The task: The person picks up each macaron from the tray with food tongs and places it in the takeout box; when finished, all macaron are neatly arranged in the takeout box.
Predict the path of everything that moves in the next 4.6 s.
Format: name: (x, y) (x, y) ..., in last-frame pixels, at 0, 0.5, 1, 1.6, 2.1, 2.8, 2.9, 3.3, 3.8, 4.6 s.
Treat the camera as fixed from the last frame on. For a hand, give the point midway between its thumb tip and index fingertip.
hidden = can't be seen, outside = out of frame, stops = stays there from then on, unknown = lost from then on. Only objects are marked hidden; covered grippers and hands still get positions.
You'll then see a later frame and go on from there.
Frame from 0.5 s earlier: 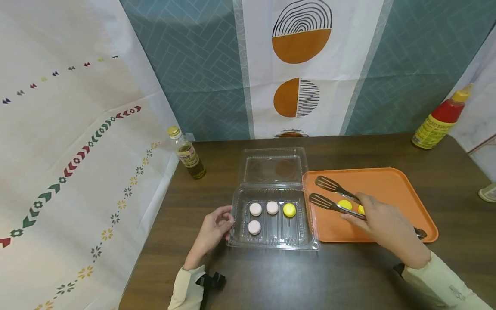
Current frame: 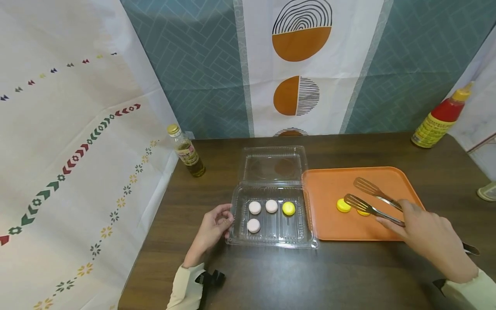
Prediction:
metal food tongs: (400, 216) (412, 227) (412, 229) (403, 222) (373, 209) (342, 207) (337, 207) (321, 210) (307, 212) (306, 213)
yellow macaron: (363, 209) (363, 209) (365, 208) (352, 200) (322, 195) (294, 202) (290, 203) (278, 212) (271, 222) (273, 224)
right hand: (387, 217) (399, 233) (400, 235) (395, 227) (366, 217) (331, 216) (327, 217) (313, 219) (302, 224) (302, 225)

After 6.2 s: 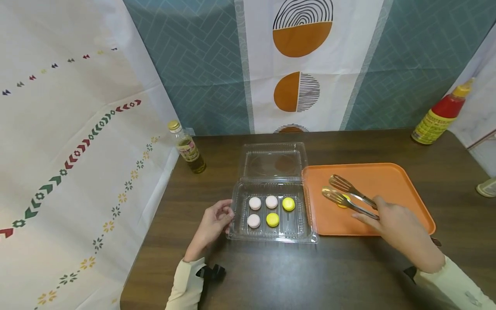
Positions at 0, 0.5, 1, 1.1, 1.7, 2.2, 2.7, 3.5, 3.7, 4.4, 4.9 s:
metal food tongs: (374, 210) (386, 219) (389, 222) (388, 221) (381, 214) (367, 211) (348, 211) (325, 209) (325, 209) (326, 209) (337, 204)
yellow macaron: (343, 201) (343, 201) (344, 199) (344, 199) (333, 195) (317, 194) (297, 202) (288, 221) stops
right hand: (364, 216) (377, 224) (378, 225) (377, 225) (371, 221) (360, 220) (340, 219) (321, 219) (320, 219) (322, 223) (324, 212)

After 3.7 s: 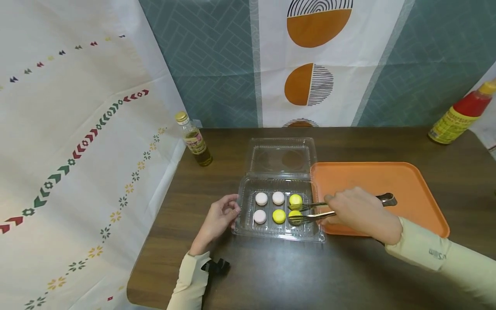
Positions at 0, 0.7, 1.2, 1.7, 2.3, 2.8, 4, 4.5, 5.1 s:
metal food tongs: (335, 208) (336, 209) (348, 205) (361, 186) (387, 174) (422, 176) hidden (475, 202) (470, 200)
right hand: (329, 219) (331, 223) (333, 212) (344, 190) (375, 175) (406, 181) unknown

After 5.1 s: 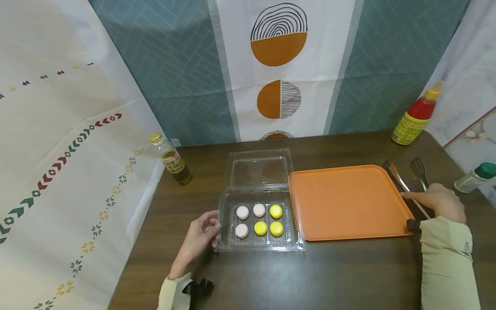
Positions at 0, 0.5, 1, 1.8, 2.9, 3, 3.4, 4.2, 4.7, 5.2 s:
clear plastic takeout box with hinged lid: (260, 201) (260, 201) (260, 201) (260, 201) (260, 193) (259, 193) (258, 192) (257, 198) (259, 215) (260, 217)
left hand: (218, 220) (217, 219) (213, 206) (218, 180) (222, 180) (222, 179) (219, 180) (212, 183) (207, 194) (208, 214)
right hand: (416, 198) (419, 195) (398, 167) (298, 173) (292, 172) (292, 171) (292, 170) (293, 175) (297, 187) (297, 206)

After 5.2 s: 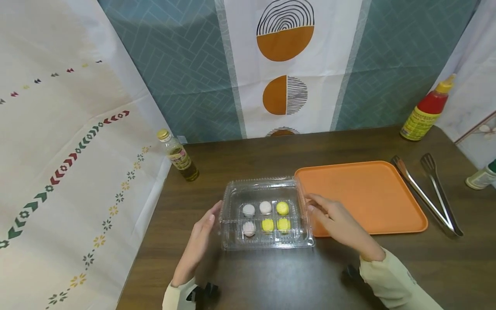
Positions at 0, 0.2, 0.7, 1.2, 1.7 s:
left hand: (214, 209) (214, 215) (219, 228) (221, 232) (222, 226)
right hand: (304, 202) (304, 209) (307, 222) (310, 245) (308, 237)

